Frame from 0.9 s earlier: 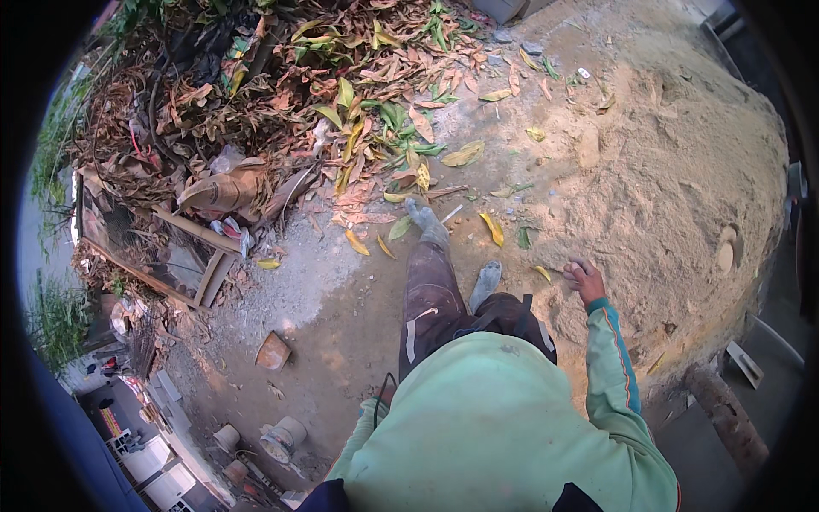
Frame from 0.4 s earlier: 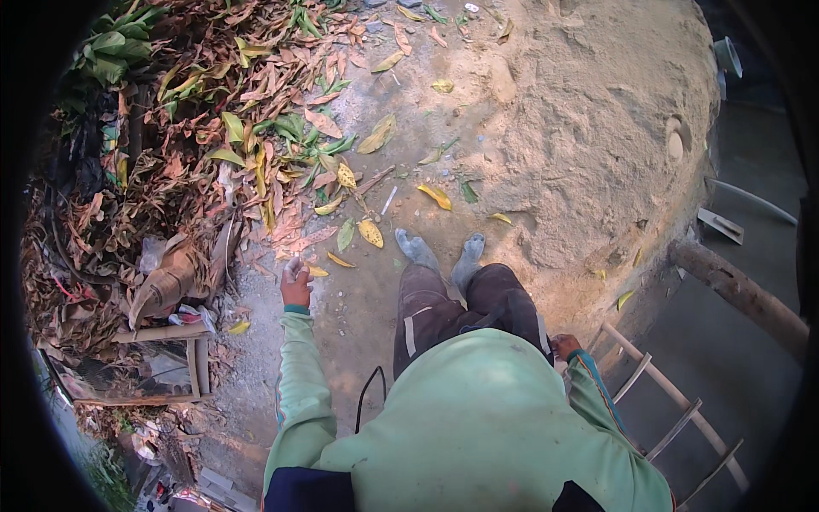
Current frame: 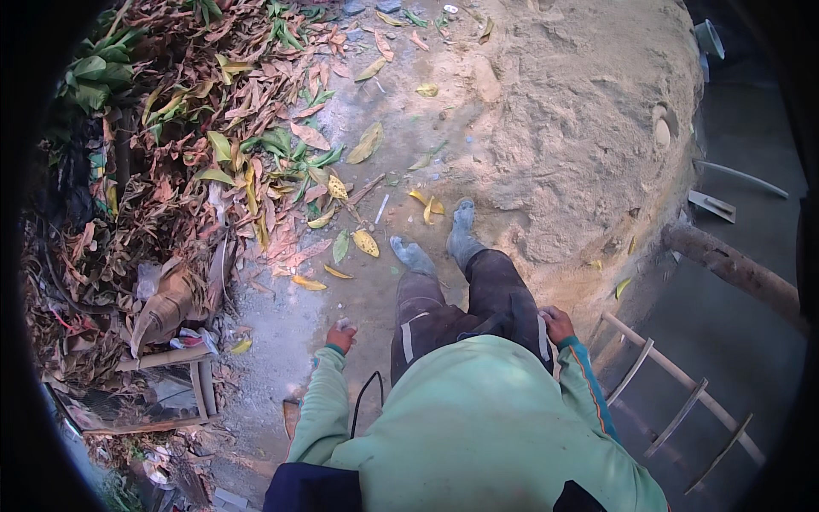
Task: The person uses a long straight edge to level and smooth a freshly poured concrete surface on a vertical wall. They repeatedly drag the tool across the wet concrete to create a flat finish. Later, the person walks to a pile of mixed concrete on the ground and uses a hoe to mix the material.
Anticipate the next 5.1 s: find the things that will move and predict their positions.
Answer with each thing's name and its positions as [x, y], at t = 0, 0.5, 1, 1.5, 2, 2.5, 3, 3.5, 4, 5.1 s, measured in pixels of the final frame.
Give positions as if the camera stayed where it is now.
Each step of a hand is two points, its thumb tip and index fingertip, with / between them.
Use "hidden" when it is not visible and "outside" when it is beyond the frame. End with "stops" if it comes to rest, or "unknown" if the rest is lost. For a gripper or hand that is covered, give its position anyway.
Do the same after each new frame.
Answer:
left hand: [355, 328]/[350, 321] [330, 346]/[324, 342] [328, 374]/[324, 368] [339, 304]/[334, 296] [350, 355]/[343, 352] [288, 296]/[285, 292] [358, 342]/[358, 339] [336, 301]/[333, 297] [327, 271]/[318, 272] [414, 309]/[414, 311]
right hand: [541, 314]/[537, 315] [520, 278]/[516, 278] [539, 305]/[536, 306] [560, 310]/[558, 310] [535, 219]/[532, 217] [508, 222]/[507, 222] [496, 171]/[496, 172] [514, 178]/[516, 180] [508, 122]/[508, 128] [403, 70]/[408, 74]

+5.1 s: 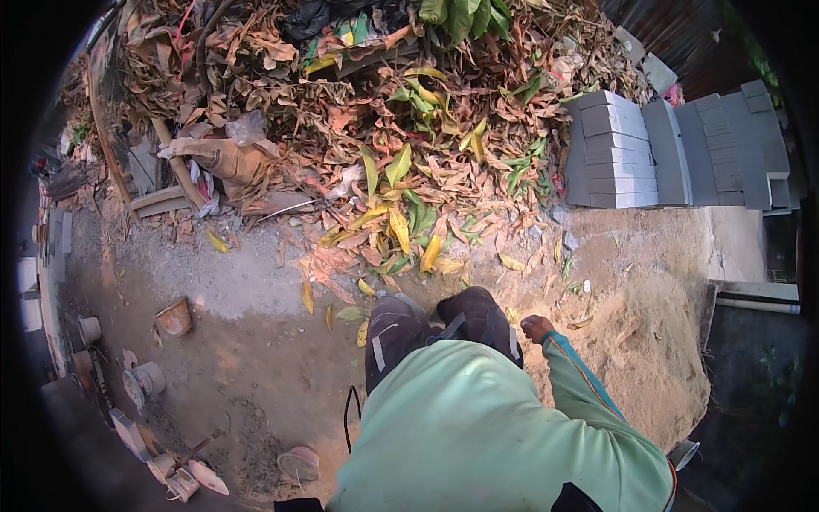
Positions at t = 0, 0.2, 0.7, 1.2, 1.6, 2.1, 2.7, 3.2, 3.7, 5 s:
left hand: [351, 415]/[346, 412] [318, 411]/[311, 402] [329, 335]/[320, 322] [347, 368]/[335, 365] [287, 290]/[266, 282] [508, 454]/[503, 456] [399, 428]/[396, 424] [343, 373]/[336, 375] [371, 420]/[368, 422] [332, 405]/[337, 394]
right hand: [524, 325]/[522, 327] [524, 335]/[521, 334] [513, 320]/[510, 317] [525, 238]/[524, 242] [558, 232]/[560, 234] [400, 80]/[397, 80] [503, 214]/[505, 219] [457, 233]/[457, 241] [423, 197]/[420, 200] [291, 283]/[295, 283]

